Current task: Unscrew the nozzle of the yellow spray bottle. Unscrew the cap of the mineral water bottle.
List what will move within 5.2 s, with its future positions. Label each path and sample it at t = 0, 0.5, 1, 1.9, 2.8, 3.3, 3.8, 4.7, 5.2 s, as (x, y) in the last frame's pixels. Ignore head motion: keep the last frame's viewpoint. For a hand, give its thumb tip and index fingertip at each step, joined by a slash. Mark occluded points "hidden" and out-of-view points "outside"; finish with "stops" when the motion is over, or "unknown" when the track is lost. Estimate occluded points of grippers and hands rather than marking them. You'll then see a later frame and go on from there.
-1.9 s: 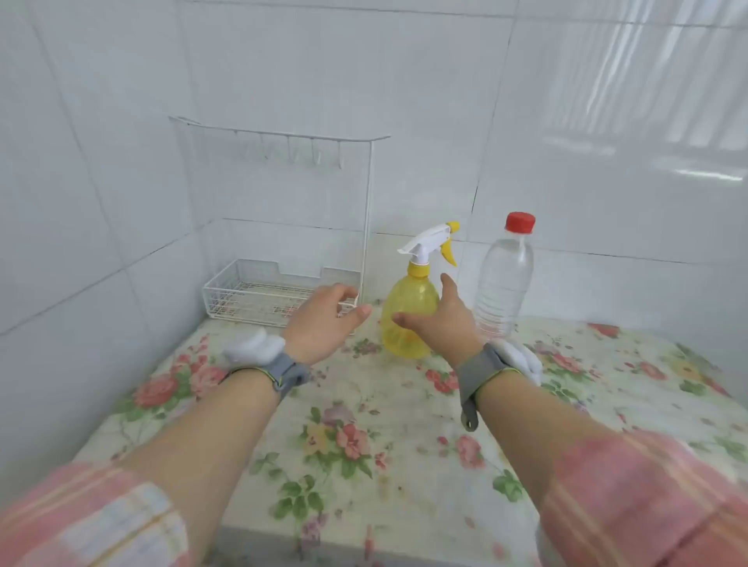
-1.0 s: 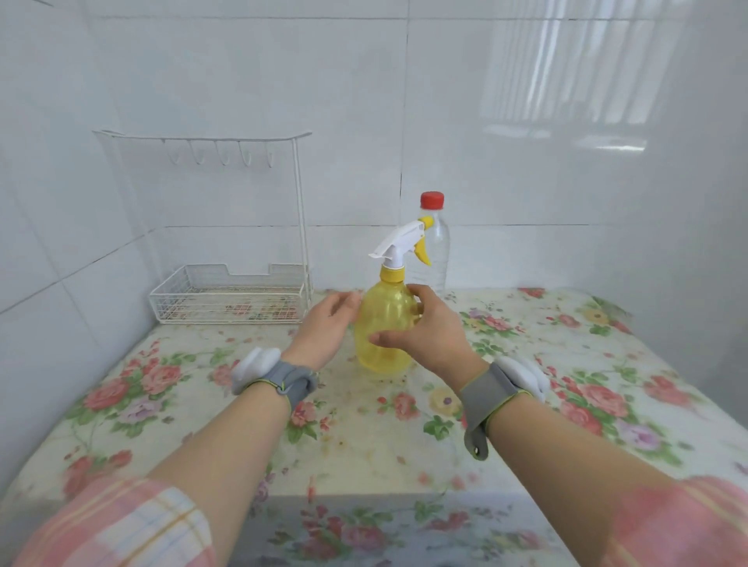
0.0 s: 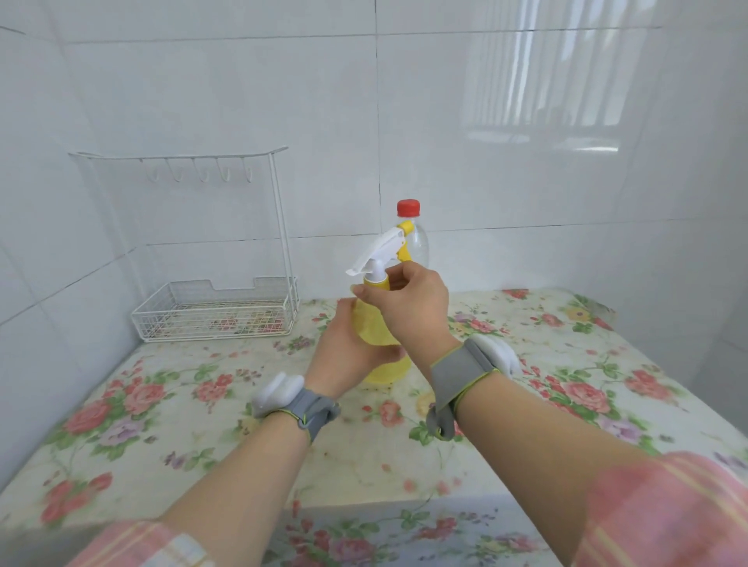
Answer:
yellow spray bottle: (382, 333) (376, 337) (373, 330) (366, 337) (359, 342) (360, 345) (355, 348) (361, 340) (339, 332)
white and yellow spray nozzle: (383, 251) (371, 247) (372, 238) (360, 248) (339, 255) (336, 259) (330, 267) (408, 130) (474, 263)
left hand: (405, 346)/(366, 302) (400, 347)/(363, 299) (398, 341)/(361, 292) (387, 349)/(353, 303) (381, 350)/(348, 309) (381, 355)/(348, 312) (377, 357)/(345, 313) (382, 352)/(348, 306) (365, 344)/(322, 301)
right hand: (353, 283)/(377, 281) (337, 285)/(361, 283) (336, 275)/(368, 266) (342, 284)/(365, 277) (338, 291)/(360, 276) (342, 289)/(354, 281) (333, 296)/(351, 283) (398, 174)/(400, 181) (480, 282)/(487, 288)

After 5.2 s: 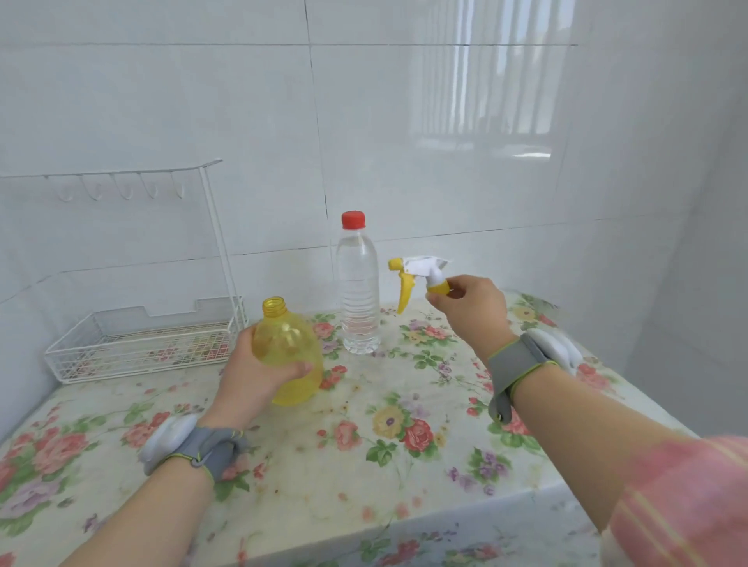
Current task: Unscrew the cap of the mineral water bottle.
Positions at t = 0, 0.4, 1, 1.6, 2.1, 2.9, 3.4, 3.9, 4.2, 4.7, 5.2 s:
yellow spray bottle: (288, 354) (292, 349) (290, 338) (282, 340) (268, 357) (287, 366) stops
white and yellow spray nozzle: (421, 272) (422, 300) (395, 319) (411, 322) stops
clear mineral water bottle: (358, 288) (358, 288) (358, 288) (337, 286) (321, 316) (342, 324) (347, 319) stops
red bottle cap: (353, 220) (353, 220) (353, 220) (342, 223) (332, 238) (346, 243) stops
left hand: (316, 364)/(268, 322) (318, 358)/(276, 319) (316, 348)/(275, 308) (306, 349)/(269, 313) (293, 366)/(253, 322) (309, 242)/(304, 217) (353, 244)/(365, 229) (354, 241)/(366, 229) (360, 239)/(368, 229) (361, 234)/(363, 225) (374, 237)/(348, 229)
right hand: (429, 291)/(436, 296) (418, 308)/(424, 324) (413, 329)/(413, 327) (338, 306)/(367, 287) (327, 333)/(353, 306) (323, 334)/(348, 300) (332, 335)/(348, 305) stops

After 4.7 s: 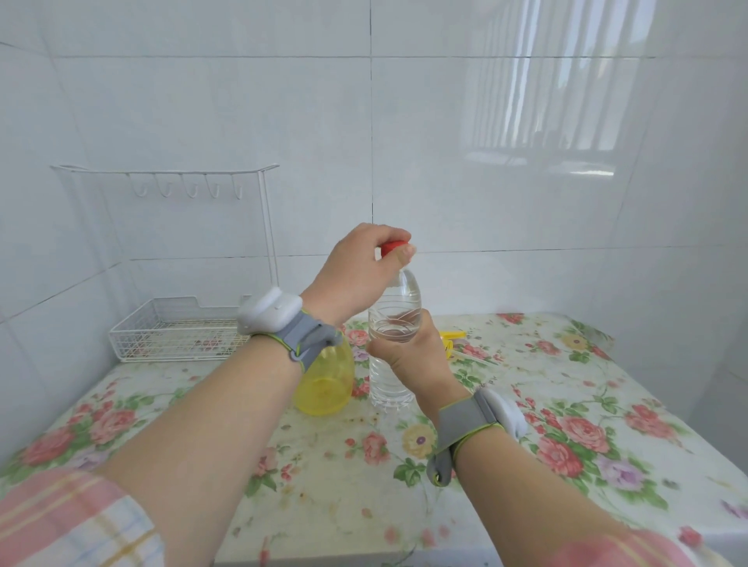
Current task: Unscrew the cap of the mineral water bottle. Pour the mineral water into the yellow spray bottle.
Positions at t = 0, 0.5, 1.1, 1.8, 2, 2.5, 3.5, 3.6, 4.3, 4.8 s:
clear mineral water bottle: (395, 329) (393, 328) (395, 330) (394, 329) (393, 329) (394, 327) (395, 328) (394, 328) (397, 318) (403, 311)
red bottle cap: (394, 248) (393, 248) (396, 250) (397, 247) (397, 247) (373, 214) (264, 385) stops
left hand: (409, 245)/(410, 236) (421, 250)/(395, 239) (403, 256)/(401, 237) (398, 244)/(394, 231) (401, 236)/(389, 225) (379, 216)/(374, 204) (274, 370)/(272, 342) (269, 355)/(274, 327) (352, 378)/(312, 321) (352, 382)/(316, 323)
right hand: (370, 343)/(388, 315) (371, 343)/(389, 316) (372, 343)/(389, 318) (370, 342)/(389, 315) (371, 343)/(389, 315) (371, 344)/(390, 315) (370, 341)/(392, 314) (370, 340)/(392, 313) (372, 333)/(392, 304) (400, 345)/(408, 303)

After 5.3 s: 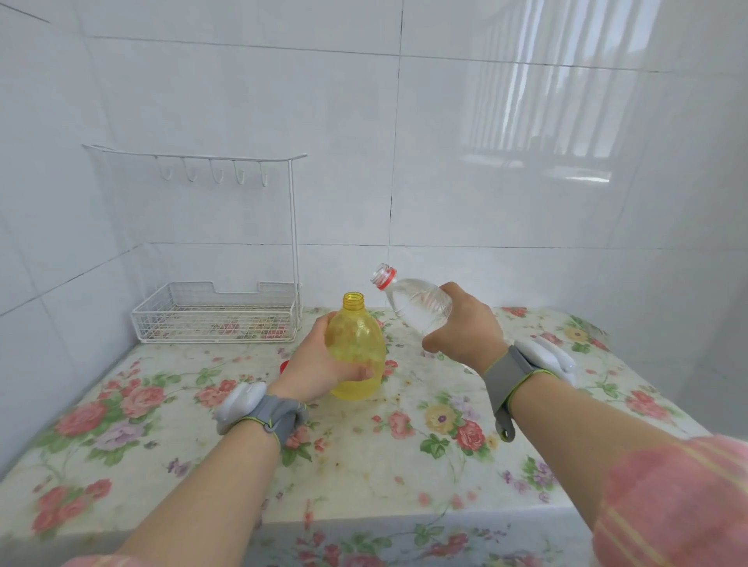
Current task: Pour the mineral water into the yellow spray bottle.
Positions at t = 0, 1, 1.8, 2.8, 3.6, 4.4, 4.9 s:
left hand: (378, 368)/(342, 309) (376, 370)/(342, 309) (376, 371)/(341, 308) (363, 403)/(337, 344) (356, 403)/(338, 348) stops
right hand: (432, 343)/(435, 296) (433, 335)/(427, 284) (437, 327)/(427, 276) (440, 323)/(427, 274) stops

